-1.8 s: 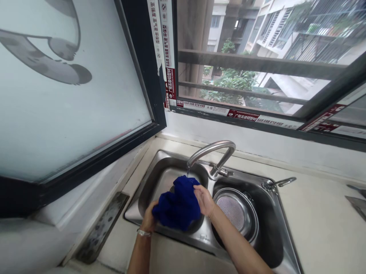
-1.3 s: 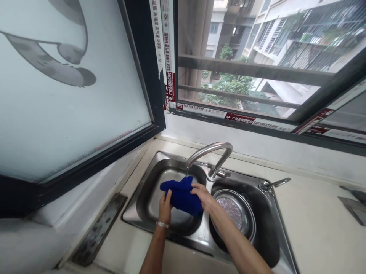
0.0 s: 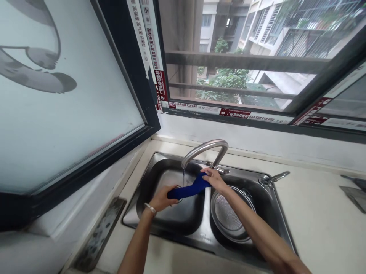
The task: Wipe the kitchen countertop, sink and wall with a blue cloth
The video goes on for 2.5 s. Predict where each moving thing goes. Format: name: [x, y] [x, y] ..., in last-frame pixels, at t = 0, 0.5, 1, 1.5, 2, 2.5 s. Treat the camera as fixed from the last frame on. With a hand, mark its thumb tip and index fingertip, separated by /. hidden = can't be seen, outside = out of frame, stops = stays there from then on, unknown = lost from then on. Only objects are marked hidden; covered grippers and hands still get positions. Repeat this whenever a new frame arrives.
blue cloth: [190, 189] [182, 196] [189, 189] [186, 188] [188, 181] [188, 190]
right hand: [202, 179]/[200, 173] [194, 185]/[197, 185] unknown

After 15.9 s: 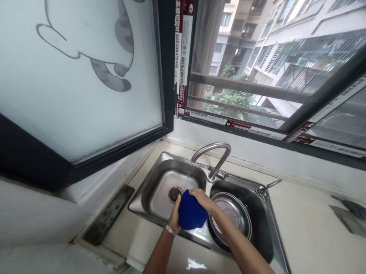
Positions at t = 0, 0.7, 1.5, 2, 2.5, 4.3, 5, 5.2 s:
blue cloth: [191, 212] [185, 189] [184, 187] [185, 185] [184, 189] [188, 182] stops
left hand: [181, 194]/[191, 195] [180, 183]/[184, 183] [180, 181]/[183, 181] [180, 179]/[185, 179] [180, 183]/[184, 183] [183, 176]/[187, 177] [182, 178]/[187, 179] [179, 177]/[184, 178]
right hand: [189, 190]/[191, 197] [191, 183]/[189, 183] [189, 181]/[188, 182] [190, 179]/[188, 180] [191, 183]/[189, 183] unknown

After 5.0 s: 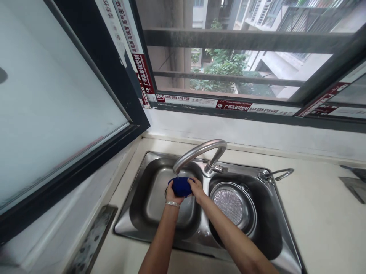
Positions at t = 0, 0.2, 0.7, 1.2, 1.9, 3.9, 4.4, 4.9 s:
left hand: [174, 181]/[180, 180] [171, 181]/[177, 180] [174, 183]/[178, 181] [175, 183]/[178, 183] [173, 179]/[180, 179] [169, 178]/[176, 178] [179, 186]/[178, 182] [168, 183]/[172, 185]
right hand: [187, 178]/[186, 178] [184, 178]/[184, 179] [187, 179]/[186, 182] [188, 182]/[186, 182] [184, 180]/[182, 182] [194, 180]/[192, 181] [193, 185]/[193, 181] [195, 179]/[191, 180]

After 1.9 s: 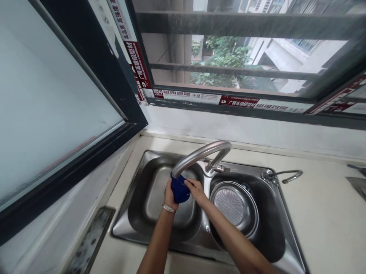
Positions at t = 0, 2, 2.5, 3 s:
left hand: [172, 179]/[180, 179] [169, 178]/[176, 178] [179, 187]/[178, 183] [168, 184]/[172, 186]
right hand: [184, 181]/[182, 183] [195, 180]/[193, 181] [194, 185]/[193, 181] [196, 179]/[191, 180]

